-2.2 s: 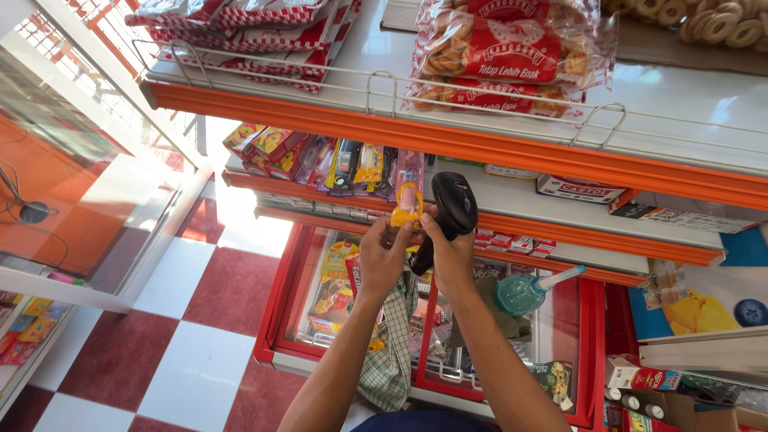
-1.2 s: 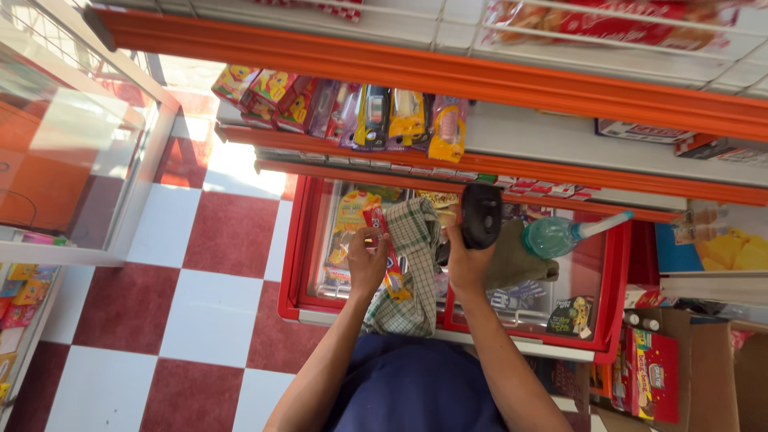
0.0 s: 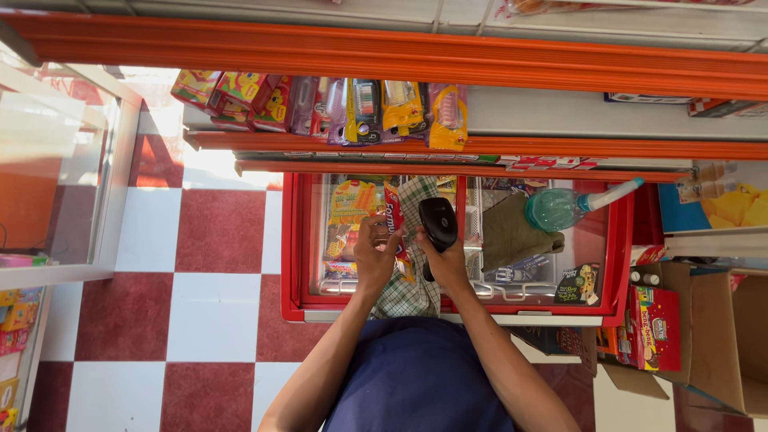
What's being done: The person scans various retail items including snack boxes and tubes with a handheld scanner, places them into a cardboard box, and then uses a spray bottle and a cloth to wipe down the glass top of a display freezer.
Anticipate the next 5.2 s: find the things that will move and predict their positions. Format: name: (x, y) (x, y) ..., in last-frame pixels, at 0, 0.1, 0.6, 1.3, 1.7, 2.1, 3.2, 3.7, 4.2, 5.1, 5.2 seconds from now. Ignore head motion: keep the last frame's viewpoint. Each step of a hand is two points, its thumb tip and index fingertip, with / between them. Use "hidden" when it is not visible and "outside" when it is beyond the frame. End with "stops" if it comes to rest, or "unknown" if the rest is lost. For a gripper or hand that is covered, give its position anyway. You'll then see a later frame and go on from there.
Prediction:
black handheld barcode scanner: (438, 224) (441, 225) (466, 233) (459, 255) (451, 257) (470, 252) (502, 149) (495, 156) (496, 254) (582, 322) (597, 333)
yellow and red Formula toothbrush pack: (396, 230) (402, 232) (427, 248) (426, 247) (428, 247) (429, 246) (440, 125) (442, 107) (451, 119) stops
green and white checked cloth: (412, 258) (412, 258) (412, 258) (412, 258) (412, 258) (412, 258) (412, 258) (412, 258) (412, 258) (513, 301) (527, 312)
left hand: (399, 233)/(385, 219) (403, 231)/(389, 214) (424, 236)/(434, 230) (430, 241)/(437, 243) (429, 244)/(438, 245) (432, 233)/(449, 223) (431, 174)/(428, 161) (427, 141)/(424, 116) (422, 240)/(415, 207) (547, 309)/(538, 300) (562, 313)/(554, 308)
right hand: (419, 236)/(419, 228) (420, 236)/(420, 229) (437, 242)/(443, 232) (437, 267)/(437, 263) (431, 270)/(434, 258) (437, 266)/(444, 252) (454, 163)/(468, 138) (454, 166)/(475, 134) (470, 252)/(474, 251) (550, 319)/(557, 316) (565, 329)/(574, 328)

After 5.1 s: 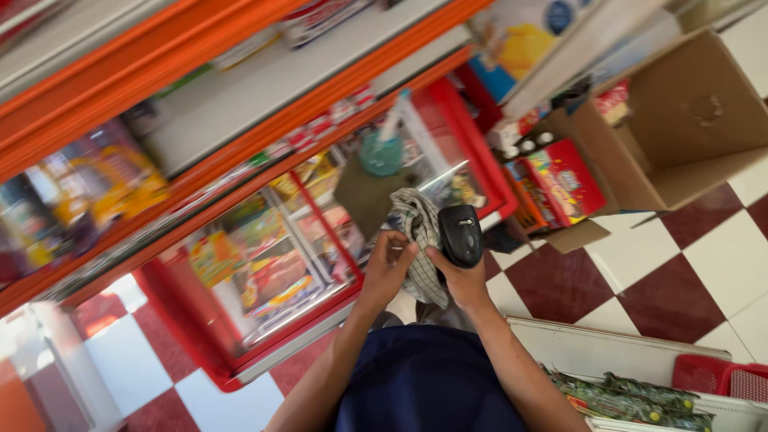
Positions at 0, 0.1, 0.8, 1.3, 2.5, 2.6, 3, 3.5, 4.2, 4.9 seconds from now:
black handheld barcode scanner: (460, 236) (477, 238) (618, 241) (624, 231) (519, 170) (521, 158) (520, 137) (532, 134) (521, 141) (527, 137)
green and white checked cloth: (418, 244) (444, 244) (600, 233) (589, 198) (538, 204) (544, 192) (544, 161) (551, 150) (544, 160) (550, 154)
left hand: (416, 248)/(409, 243) (432, 242)/(429, 240) (555, 229)/(540, 204) (510, 209)/(527, 178) (531, 180)/(521, 177) (533, 169)/(519, 162) (525, 144)/(518, 134) (538, 142)/(527, 131) (528, 149)/(517, 142) (532, 146)/(522, 139)
right hand: (430, 252)/(437, 244) (448, 252)/(456, 246) (580, 249)/(595, 235) (593, 231)/(607, 215) (526, 191)/(521, 176) (539, 178)/(526, 172) (498, 181)/(512, 159) (487, 185)/(482, 167) (497, 185)/(504, 160) (497, 184)/(518, 161)

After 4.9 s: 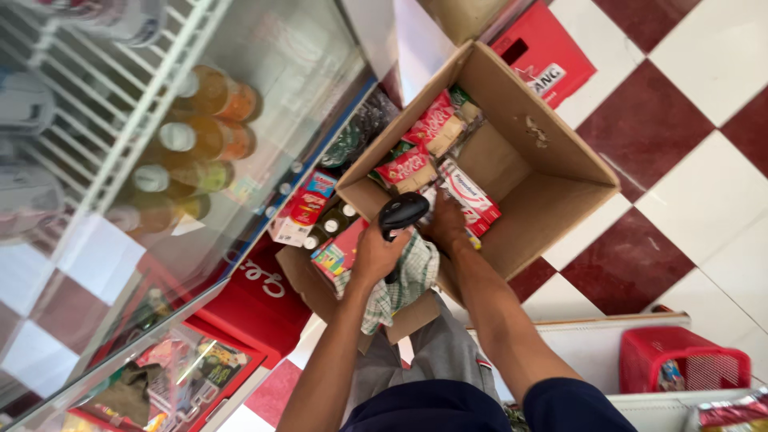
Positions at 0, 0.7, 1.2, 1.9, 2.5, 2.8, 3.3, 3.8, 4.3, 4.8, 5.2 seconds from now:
black handheld barcode scanner: (402, 215) (390, 233) (316, 305) (170, 374) (134, 367) (131, 370) (126, 377) (84, 407) (108, 383) (116, 375) (131, 364)
green and white checked cloth: (406, 276) (418, 271) (340, 345) (231, 403) (187, 407) (180, 414) (171, 425) outside outside (164, 398) (123, 398)
Ciptadent toothpaste box: hidden (475, 242) (385, 315) (204, 356) (133, 343) (126, 343) (145, 335) (140, 403) hidden hidden hidden
Ciptadent toothpaste box: hidden (445, 265) (308, 429) hidden hidden hidden hidden outside stops
Ciptadent toothpaste box: hidden (479, 251) (337, 406) outside outside stops
left hand: (407, 231)/(399, 214) (396, 240)/(395, 227) (325, 316)/(321, 286) (181, 375)/(179, 359) (141, 371)/(142, 353) (138, 376)/(138, 355) (138, 383)/(134, 361) (92, 419)/(103, 395) (121, 392)/(129, 374) (130, 379)/(137, 364) (141, 374)/(144, 349)
right hand: (416, 226)/(440, 188) (469, 238)/(466, 196) (380, 314)/(368, 281) (198, 381)/(206, 311) (139, 368)/(121, 324) (136, 369)/(118, 327) (161, 352)/(144, 327) (123, 415)/(123, 389) (124, 417)/(121, 385) (198, 378)/(196, 357) (172, 386)/(127, 373)

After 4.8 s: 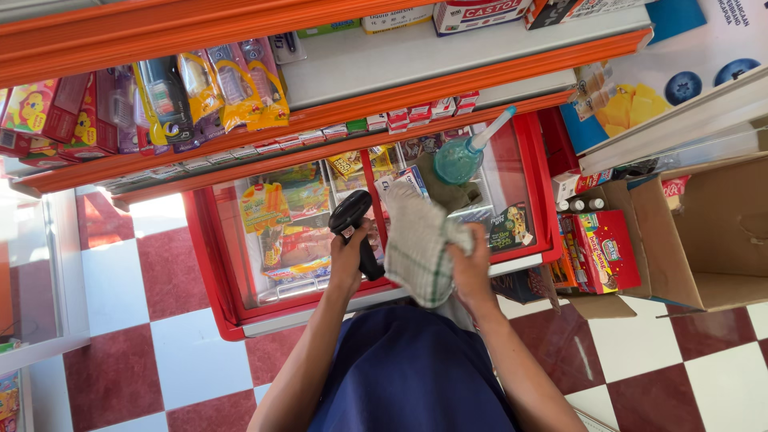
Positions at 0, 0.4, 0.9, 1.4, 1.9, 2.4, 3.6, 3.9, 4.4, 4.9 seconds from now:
black handheld barcode scanner: (352, 218) (389, 213) (400, 214) (345, 217) (341, 213) (363, 220) (467, 208) (435, 226) (464, 214) (417, 253)
green and white checked cloth: (422, 246) (429, 220) (431, 251) (423, 256) (451, 237) (447, 214) (497, 231) stops
Ciptadent toothpaste box: hidden hidden hidden (378, 223) (392, 213) (411, 235) (388, 221) (380, 224) (370, 215) (344, 210)
left hand: (367, 226)/(367, 221) (401, 223)/(402, 209) (408, 232)/(403, 212) (358, 222)/(366, 212) (357, 223)/(352, 198) (374, 234)/(380, 210) (380, 214)/(348, 182) (364, 216)/(355, 189) (361, 209)/(361, 202) (343, 202)/(341, 197)
right hand: (448, 248)/(458, 232) (426, 243)/(430, 208) (424, 266)/(434, 234) (427, 259)/(440, 236) (469, 229)/(479, 210) (446, 223)/(467, 196) (444, 245)/(448, 220) (418, 256)/(420, 238) (444, 225)/(444, 218) (414, 275)/(415, 252)

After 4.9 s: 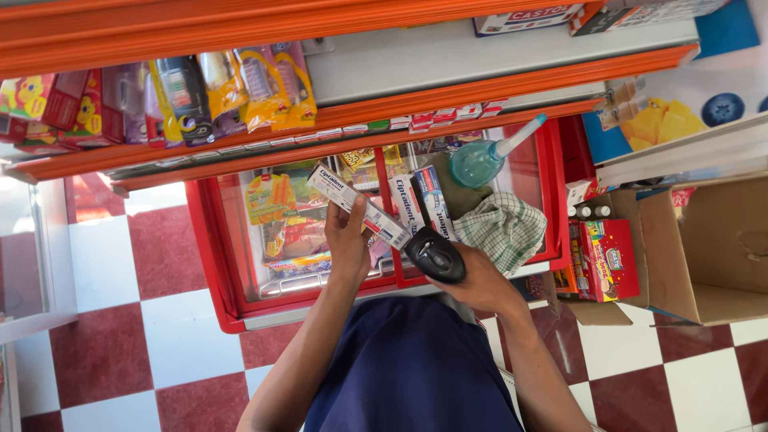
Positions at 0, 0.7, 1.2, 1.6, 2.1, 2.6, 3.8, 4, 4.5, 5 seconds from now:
black handheld barcode scanner: (434, 256) (486, 239) (601, 243) (591, 220) (550, 153) (554, 120) (508, 186) (504, 192) (497, 205) (493, 209)
Ciptadent toothpaste box: (359, 208) (421, 217) (557, 192) (565, 172) (525, 135) (525, 113) (532, 103) stops
Ciptadent toothpaste box: (433, 202) (433, 202) (433, 202) (433, 202) (433, 202) (433, 202) (433, 202) (433, 202) (489, 215) (531, 247)
teal spray bottle: (475, 163) (475, 163) (496, 173) (478, 171) (469, 186) (470, 183) (469, 162) stops
left hand: (359, 200)/(356, 194) (422, 215)/(420, 200) (525, 184)/(510, 151) (503, 170)/(495, 145) (494, 187)/(481, 163) (495, 181)/(478, 156) (453, 211)/(433, 180) (458, 215)/(432, 185) (455, 222)/(424, 172) (481, 237)/(463, 202)
right hand: (430, 278)/(432, 255) (464, 264)/(468, 246) (563, 250)/(574, 227) (565, 219)/(571, 205) (527, 159)/(530, 152) (524, 123)/(530, 117) (485, 194)/(487, 185) (481, 199)/(483, 192) (475, 213)/(476, 208) (473, 221)/(475, 211)

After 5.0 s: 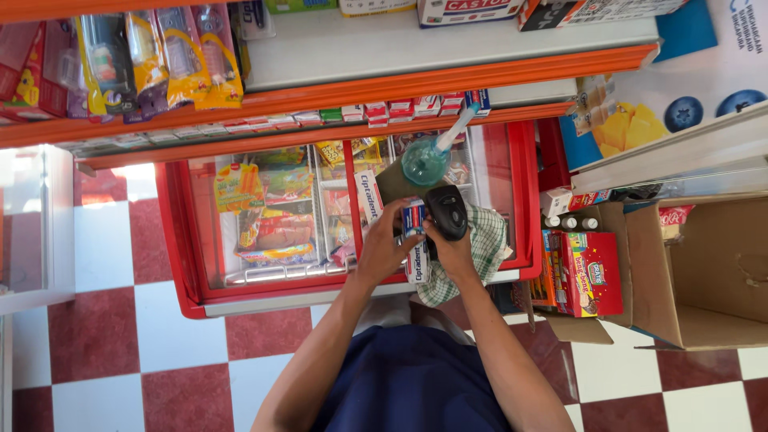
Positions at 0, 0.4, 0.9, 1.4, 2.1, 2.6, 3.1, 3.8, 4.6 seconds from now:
black handheld barcode scanner: (446, 212) (458, 218) (454, 226) (441, 226) (434, 236) (480, 240) (529, 241) (521, 167) (512, 121)
Ciptadent toothpaste box: (415, 241) (415, 236) (414, 230) (395, 234) (410, 233) (439, 232) (488, 200) (481, 143) (468, 110)
left hand: (423, 238)/(406, 202) (416, 222)/(401, 195) (397, 209)/(394, 189) (400, 226)/(393, 214) (416, 231)/(412, 212) (444, 225)/(448, 215) (473, 200)/(466, 179) (434, 166)/(423, 140) (432, 166)/(420, 139)
right hand: (425, 223)/(429, 213) (433, 229)/(436, 218) (433, 242)/(435, 231) (423, 240)/(424, 228) (415, 251)/(414, 246) (456, 256)/(460, 245) (498, 252)/(509, 226) (489, 175)/(495, 164) (476, 116)/(488, 120)

